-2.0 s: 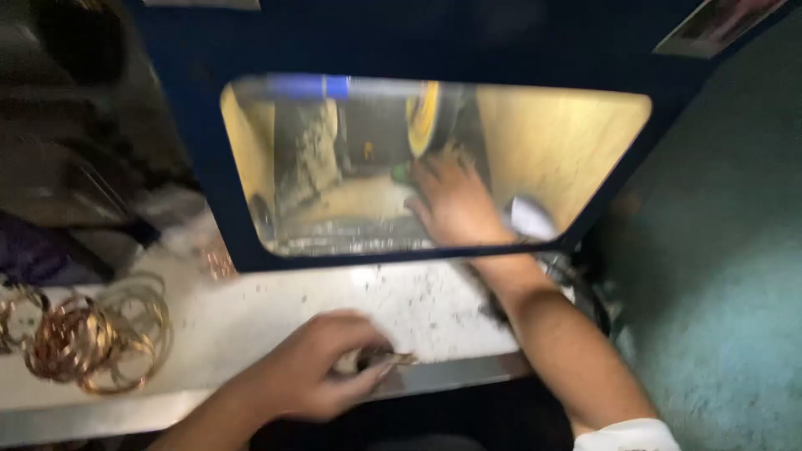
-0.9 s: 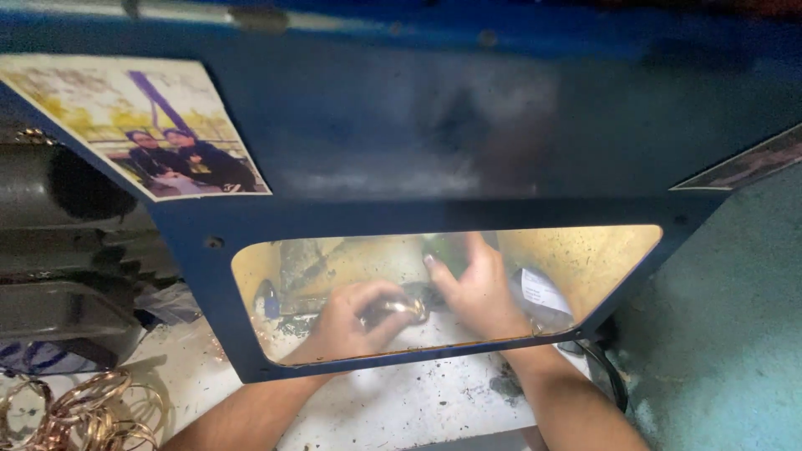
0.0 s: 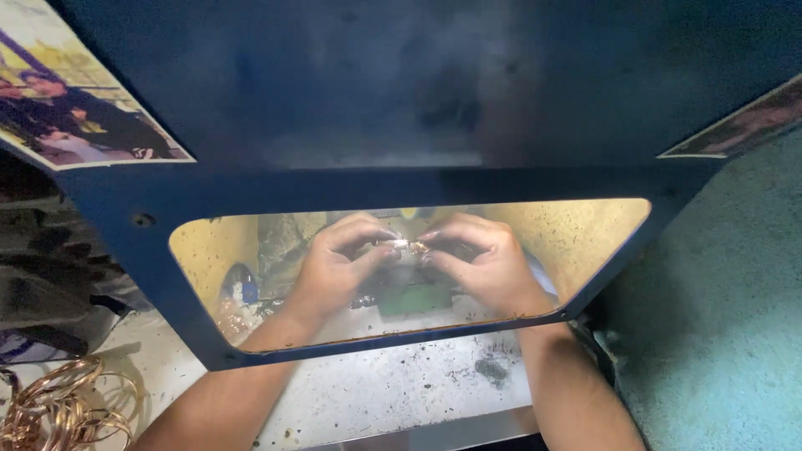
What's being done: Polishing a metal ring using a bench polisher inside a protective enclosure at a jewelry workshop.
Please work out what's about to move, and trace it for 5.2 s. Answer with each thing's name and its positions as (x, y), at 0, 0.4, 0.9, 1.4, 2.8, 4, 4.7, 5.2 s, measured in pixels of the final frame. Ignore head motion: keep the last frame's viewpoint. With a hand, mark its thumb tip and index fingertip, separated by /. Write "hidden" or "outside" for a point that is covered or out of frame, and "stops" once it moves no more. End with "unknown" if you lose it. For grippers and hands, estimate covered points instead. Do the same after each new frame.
left hand: (398, 249)/(400, 237) (399, 255)/(399, 236) (401, 259)/(404, 239) (399, 261)/(401, 241) (391, 216)/(394, 199) (394, 255)/(398, 238) (378, 242)/(380, 224) (384, 234)/(382, 215)
right hand: (420, 255)/(420, 241) (418, 257)/(420, 241) (415, 258)/(416, 244) (418, 255)/(418, 245) (408, 225)/(404, 231) (404, 244)/(408, 236) (420, 243)/(425, 237) (418, 234)/(409, 228)

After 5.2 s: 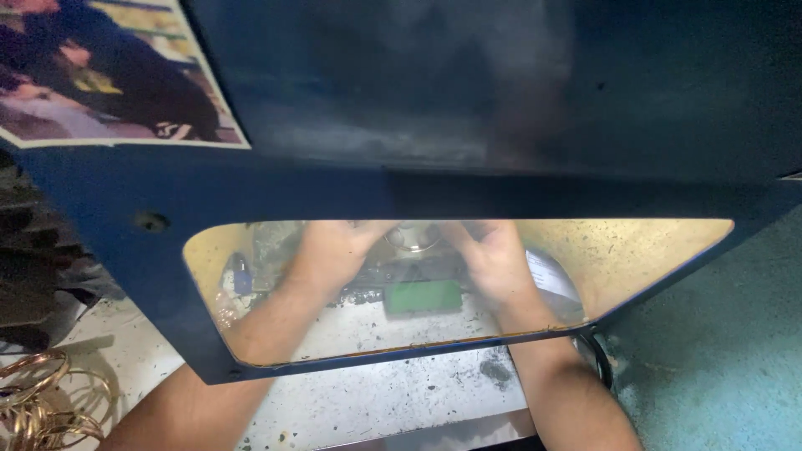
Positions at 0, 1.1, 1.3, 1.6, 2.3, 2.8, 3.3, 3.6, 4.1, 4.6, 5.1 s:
left hand: (399, 228)/(397, 207) (396, 230)/(388, 199) (396, 233)/(388, 200) (388, 234)/(386, 212) (405, 225)/(395, 208) (404, 220)/(392, 213) (405, 243)/(403, 227) (411, 222)/(409, 206) (403, 227)/(402, 214) (406, 241)/(414, 227) (403, 220)/(407, 207)
right hand: (436, 231)/(425, 222) (447, 226)/(438, 222) (448, 233)/(447, 230) (447, 216)/(436, 209) (438, 230)/(430, 225) (434, 228)/(430, 228) (455, 239)/(457, 238) (450, 224)/(443, 213) (430, 230)/(427, 229) (442, 241)/(445, 234) (441, 227)/(432, 214)

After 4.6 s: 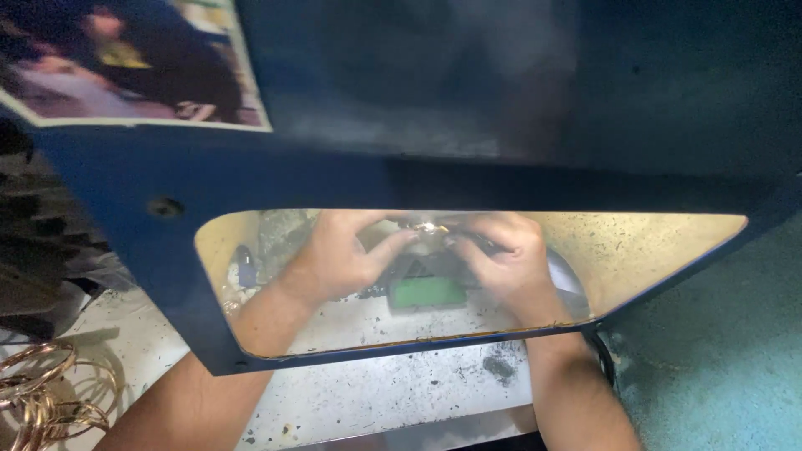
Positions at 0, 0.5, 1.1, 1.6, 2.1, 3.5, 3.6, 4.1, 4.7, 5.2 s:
shiny gold bangle ring: (426, 229) (420, 220) (417, 232) (426, 228) (420, 220) (405, 230) (405, 229) (378, 217) (419, 238) (435, 219)
green polishing compound bar: (427, 292) (427, 292) (427, 292) (427, 292) (427, 292) (427, 292) (423, 293) (422, 228) (438, 263) (446, 274)
left hand: (411, 236)/(419, 221) (408, 214)/(413, 201) (408, 195)/(407, 201) (413, 233)/(418, 219) (403, 213)/(410, 204) (412, 237)/(422, 230) (414, 234)/(422, 224) (402, 221)/(408, 219) (430, 246)/(435, 242) (418, 220)/(428, 212)
right hand: (447, 236)/(450, 228) (446, 221)/(437, 209) (430, 219)/(423, 233) (450, 230)/(452, 228) (437, 216)/(436, 214) (420, 312)/(423, 245) (419, 318)/(406, 267) (406, 243)/(419, 209) (426, 251)/(440, 215) (448, 224)/(446, 208)

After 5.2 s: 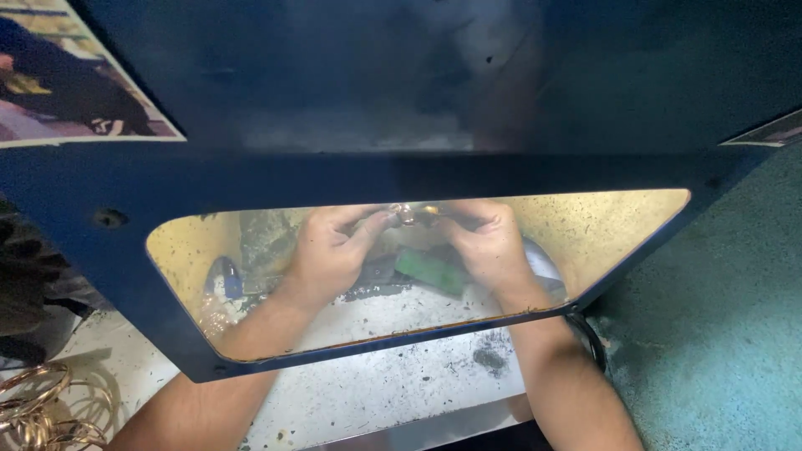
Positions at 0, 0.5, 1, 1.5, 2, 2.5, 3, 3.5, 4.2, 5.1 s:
shiny gold bangle ring: (410, 215) (387, 222) (390, 218) (406, 216) (392, 226) (394, 221) (388, 226) (401, 218) (396, 223) (405, 220)
left hand: (391, 218)/(401, 209) (380, 216)/(391, 203) (366, 215)/(378, 203) (395, 224)/(401, 210) (374, 208)/(382, 194) (375, 210)/(389, 195) (375, 205)/(380, 185) (379, 219)/(392, 210) (384, 197)/(393, 189) (389, 233)/(391, 220)
right hand: (424, 220)/(421, 204) (407, 217)/(406, 217) (406, 219)/(406, 220) (428, 221)/(425, 208) (412, 218)/(410, 213) (420, 223)/(416, 219) (402, 217)/(401, 217) (422, 225)/(421, 216) (401, 221)/(399, 221) (435, 221)/(433, 214)

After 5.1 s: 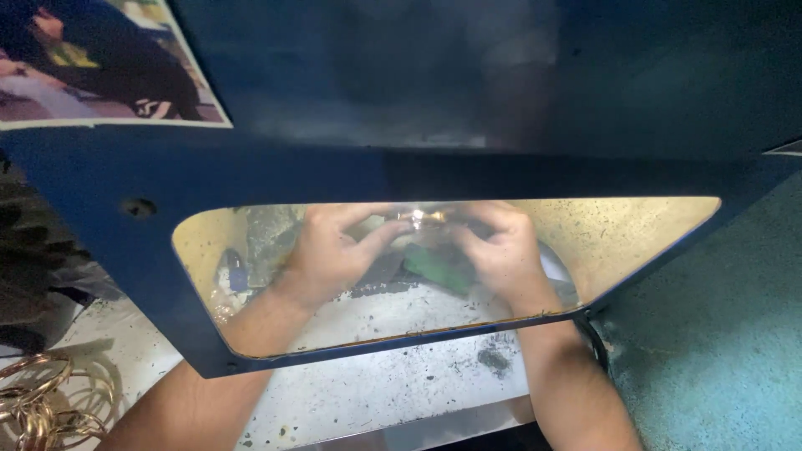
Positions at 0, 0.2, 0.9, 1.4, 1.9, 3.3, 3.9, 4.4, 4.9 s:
left hand: (402, 231)/(406, 218) (404, 217)/(406, 214) (400, 220)/(399, 207) (393, 208)/(396, 197) (405, 235)/(408, 214) (394, 214)/(404, 210) (410, 229)/(418, 217) (412, 221)/(414, 210) (402, 209)/(401, 202)
right hand: (447, 220)/(445, 213) (430, 217)/(430, 211) (439, 225)/(441, 216) (426, 216)/(428, 215) (429, 222)/(425, 221) (423, 213)/(422, 220) (445, 222)/(446, 221) (434, 214)/(432, 206) (427, 212)/(426, 221)

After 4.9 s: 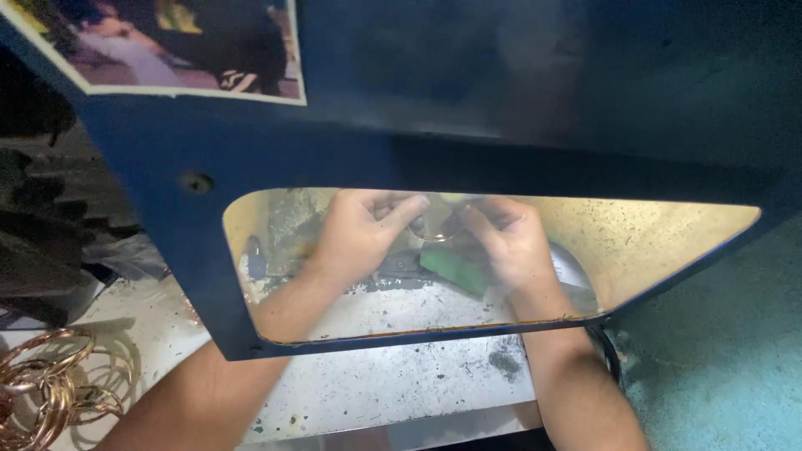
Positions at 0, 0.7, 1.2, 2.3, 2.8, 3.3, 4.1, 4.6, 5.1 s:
shiny gold bangle ring: (437, 220) (455, 222) (450, 220) (443, 230) (433, 221) (428, 314) (415, 312) (413, 327) (416, 328)
green polishing compound bar: (455, 269) (455, 269) (455, 269) (455, 269) (455, 269) (455, 269) (450, 256) (451, 217) (453, 215)
left hand: (425, 205)/(424, 198) (439, 213)/(449, 199) (441, 212)/(450, 199) (427, 227)/(436, 213) (409, 214)/(414, 194) (427, 327)/(437, 312) (423, 337)/(435, 323) (415, 346)/(425, 346) (422, 363)/(437, 344)
right hand: (449, 209)/(447, 219) (482, 209)/(471, 201) (478, 203)/(469, 201) (466, 239)/(464, 233) (447, 215)/(439, 221) (453, 348)/(461, 341) (438, 282)/(448, 245) (434, 235)/(447, 206) (424, 221)/(433, 211)

